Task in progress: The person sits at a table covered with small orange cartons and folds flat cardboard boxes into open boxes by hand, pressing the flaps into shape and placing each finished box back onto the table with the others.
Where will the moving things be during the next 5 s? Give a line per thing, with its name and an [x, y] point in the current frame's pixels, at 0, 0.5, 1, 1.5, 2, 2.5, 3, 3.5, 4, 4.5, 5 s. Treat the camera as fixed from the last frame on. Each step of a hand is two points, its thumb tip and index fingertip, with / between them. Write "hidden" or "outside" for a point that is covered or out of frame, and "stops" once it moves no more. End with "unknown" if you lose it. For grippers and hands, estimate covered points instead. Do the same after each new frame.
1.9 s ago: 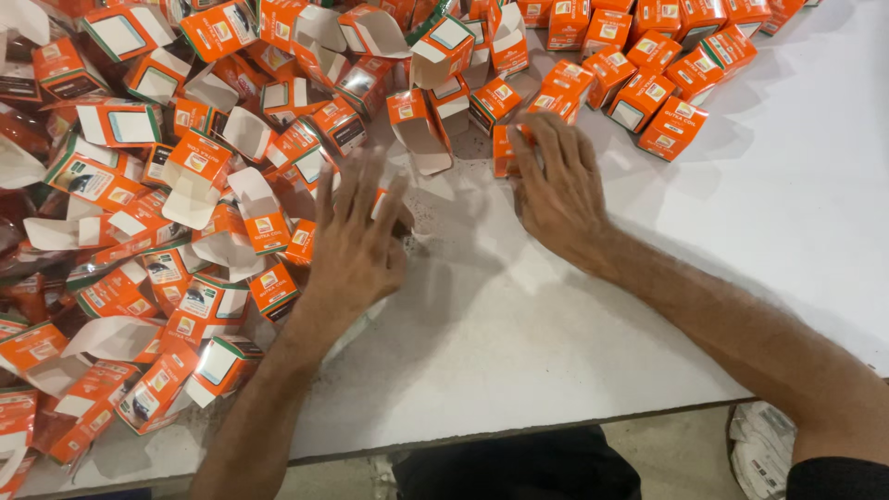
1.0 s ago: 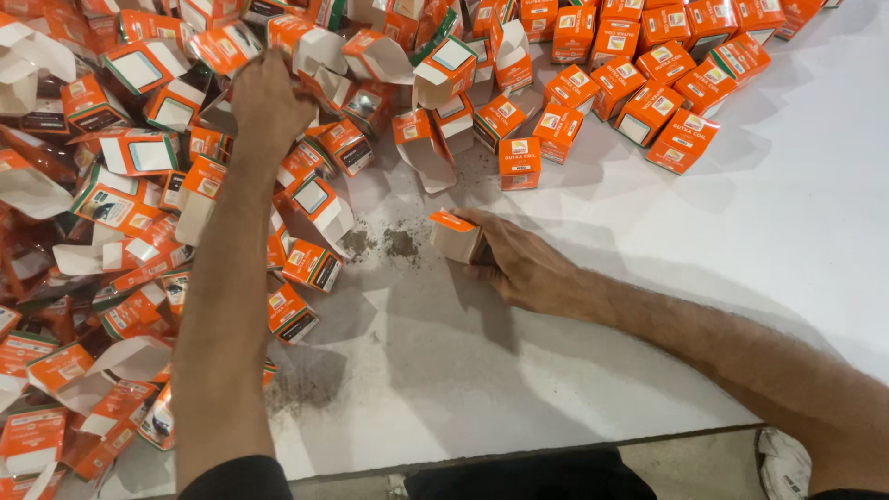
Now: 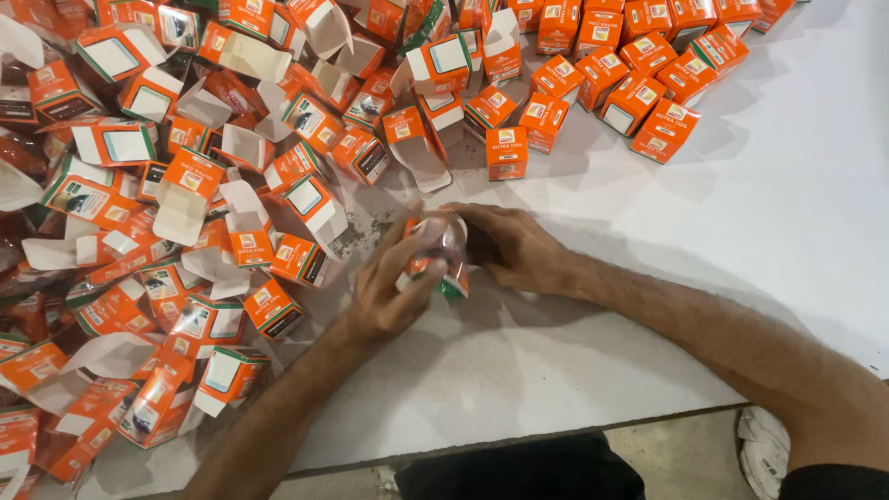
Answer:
orange carton: [507, 153] [507, 153] [507, 153] [507, 153] [507, 153] [507, 153] [507, 153] [543, 114] [558, 98] stops
orange carton: [447, 239] [416, 237] [399, 248] [426, 230] [438, 233] [451, 230] [450, 224] [528, 141] [540, 127] stops
orange carton: [414, 143] [414, 143] [414, 143] [414, 143] [414, 143] [414, 143] [414, 143] [436, 147] [467, 176] [465, 186] [507, 189]
orange plastic packet: [439, 254] [393, 231] [381, 249] hidden hidden hidden hidden hidden hidden hidden hidden
left hand: [435, 256]/[448, 251] [400, 242]/[392, 218] [376, 253]/[370, 225] [435, 226]/[433, 209] [435, 220]/[435, 218] [447, 243]/[451, 223] [455, 249]/[456, 232] [428, 173]/[429, 147] [474, 193]/[465, 191] [301, 92]/[296, 81] [319, 33]/[314, 19]
right hand: [479, 256]/[447, 204] [423, 262]/[399, 204] [412, 275]/[395, 221] [457, 269]/[439, 209] [473, 248]/[445, 213] [472, 248]/[469, 214] [470, 251]/[455, 198] [523, 157]/[529, 115] [480, 215]/[494, 145] [474, 212]/[468, 164] [502, 215]/[499, 170]

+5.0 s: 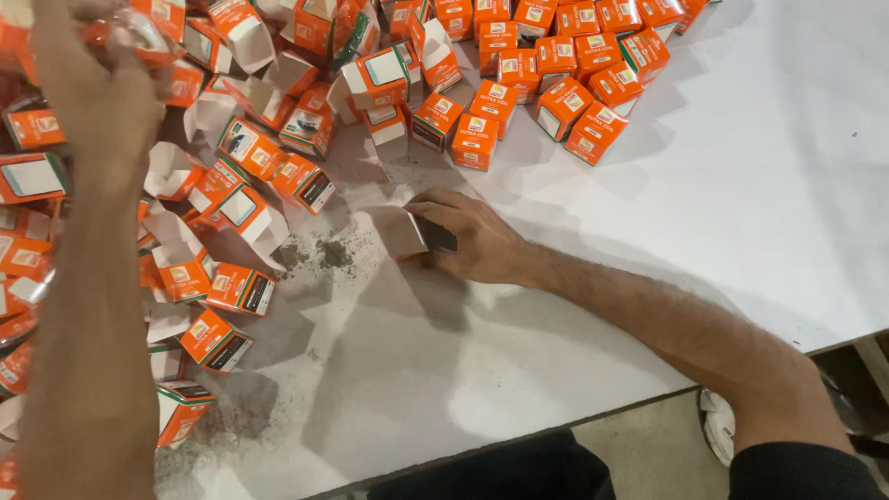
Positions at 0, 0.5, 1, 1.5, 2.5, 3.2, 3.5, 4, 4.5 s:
orange carton: [420, 232] [400, 244] [396, 242] [394, 239] [375, 220] [396, 227] [397, 222] [393, 224] [508, 90]
orange carton: [594, 133] [594, 133] [594, 133] [594, 133] [594, 133] [594, 133] [594, 133] [594, 133] [628, 130]
orange plastic packet: [132, 37] [324, 249] [366, 243] [367, 237] hidden hidden hidden hidden hidden
left hand: [122, 39]/[107, 17] [348, 261]/[334, 266] [380, 270]/[365, 234] [383, 244]/[341, 214] [378, 217]/[383, 207] [394, 248]/[395, 215] [395, 239]/[389, 223] [388, 251]/[375, 225] [393, 249]/[378, 216]
right hand: [417, 265]/[406, 209] [395, 282]/[384, 238] [403, 269]/[386, 226] [399, 273]/[383, 215] [424, 254]/[384, 202] [422, 247]/[424, 206] [425, 250]/[425, 208] [407, 250]/[380, 189] [508, 115]/[523, 61]

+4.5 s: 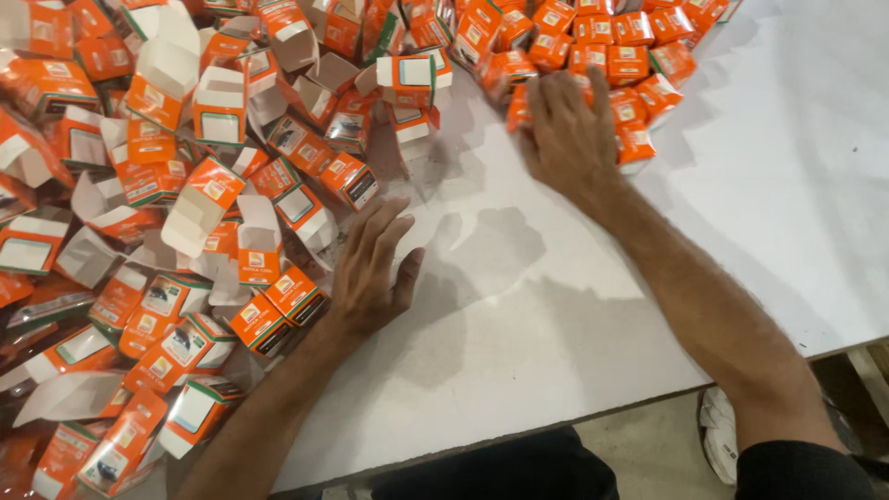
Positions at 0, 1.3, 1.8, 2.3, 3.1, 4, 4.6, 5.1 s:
orange carton: [525, 107] [591, 86] stops
orange carton: [349, 181] [428, 189] [425, 185] [436, 208] [427, 220] [408, 215] [422, 215] [428, 210]
orange carton: [632, 146] [645, 126] stops
orange plastic packet: hidden hidden [386, 8] outside [414, 225] hidden hidden hidden
left hand: [418, 250]/[408, 219] [194, 83]/[196, 60] [381, 28]/outside outside [413, 245]/[418, 212] [411, 217]/[412, 199] [410, 223]/[417, 192] [419, 233]/[418, 214]
right hand: [523, 130]/[540, 81] [430, 223]/[430, 169] [425, 222]/[428, 164] [431, 240]/[429, 188] [434, 249]/[426, 207] [438, 245]/[416, 203] [442, 241]/[440, 206] [451, 240]/[448, 197]

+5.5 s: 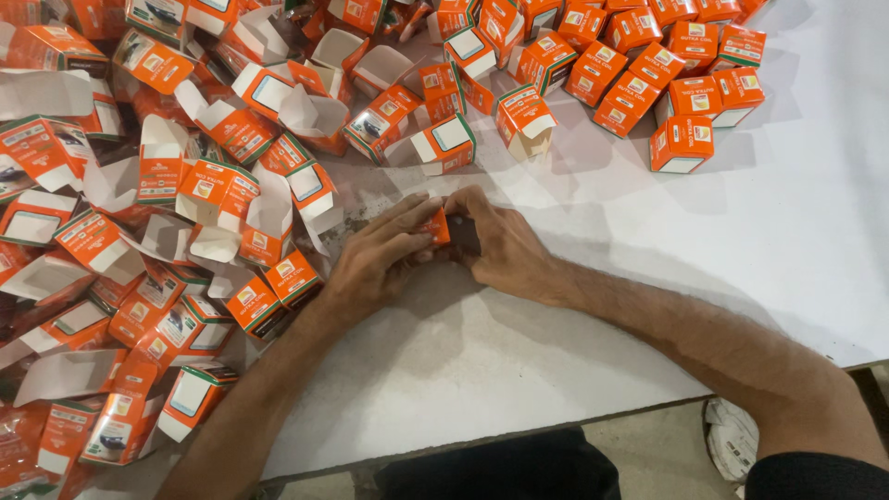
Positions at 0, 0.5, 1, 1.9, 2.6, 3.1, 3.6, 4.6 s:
orange carton: [440, 228] [589, 164] [638, 143] stops
orange carton: [524, 121] [524, 121] [539, 117] [441, 225] [439, 232] [434, 236] [415, 233] [431, 234]
orange carton: [681, 143] [697, 139] stops
orange plastic packet: hidden hidden hidden outside [432, 240] [422, 234] [412, 237] hidden
left hand: [430, 255]/[429, 239] [417, 249]/[403, 219] [424, 229]/[420, 201] outside [438, 265]/[424, 221] [425, 237]/[398, 196] [397, 249]/[418, 218] [424, 254]/[415, 243]
right hand: [455, 252]/[453, 207] [560, 176]/[588, 129] [534, 142]/[535, 100] [454, 259]/[443, 203] [455, 266]/[437, 217] [452, 268]/[438, 210] [448, 260]/[426, 215] [454, 257]/[446, 220]

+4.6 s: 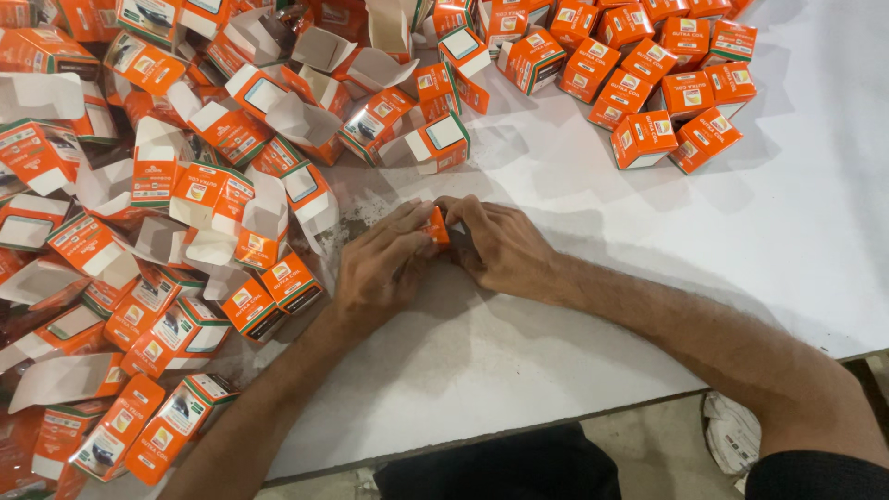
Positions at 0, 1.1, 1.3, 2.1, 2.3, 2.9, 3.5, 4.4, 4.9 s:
orange carton: [439, 229] [559, 81] stops
orange carton: [435, 143] [459, 160] [451, 172] [450, 228] [443, 221] [419, 223] [412, 227] [424, 227] [424, 231]
orange plastic packet: hidden hidden outside [432, 235] [431, 229] [424, 222] hidden hidden hidden
left hand: [433, 249]/[425, 239] outside [354, 8]/outside [430, 258]/[427, 240] [423, 254]/[423, 215] [414, 220]/[413, 197] [387, 227]/[416, 204] [418, 251]/[418, 220] [410, 259]/[414, 247]
right hand: [462, 252]/[454, 215] [466, 185]/[461, 131] [450, 202]/[457, 145] [452, 257]/[443, 203] [452, 257]/[444, 207] [446, 262]/[435, 194] [449, 251]/[424, 202] [454, 256]/[442, 220] [439, 258]/[422, 202]

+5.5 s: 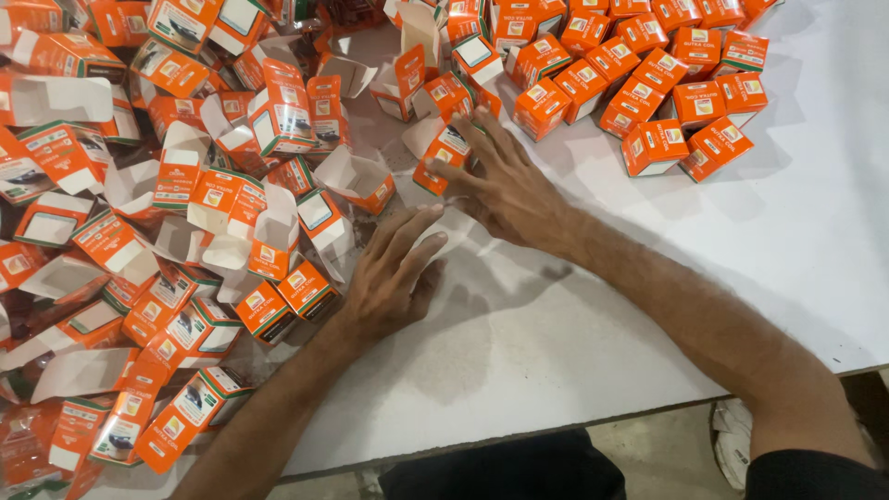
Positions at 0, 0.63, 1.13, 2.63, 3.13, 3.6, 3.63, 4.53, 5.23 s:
orange carton: [443, 158] [441, 156] [461, 175] [456, 215] [437, 209] [440, 214] [440, 215] [452, 216] [507, 120]
orange plastic packet: hidden outside outside [446, 212] hidden hidden hidden hidden hidden
left hand: [444, 254]/[443, 226] [323, 51]/[306, 27] outside [450, 207]/[419, 143] [435, 212]/[434, 197] [431, 202]/[431, 205] [434, 201]/[433, 204] [446, 242]/[439, 230] [436, 106]/[435, 78]
right hand: [465, 197]/[441, 158] [466, 198]/[459, 135] [466, 216]/[451, 153] [472, 248]/[456, 186] [462, 245]/[443, 195] [459, 243]/[444, 204] [459, 243]/[445, 205] [451, 245]/[450, 189] [481, 192]/[474, 164]

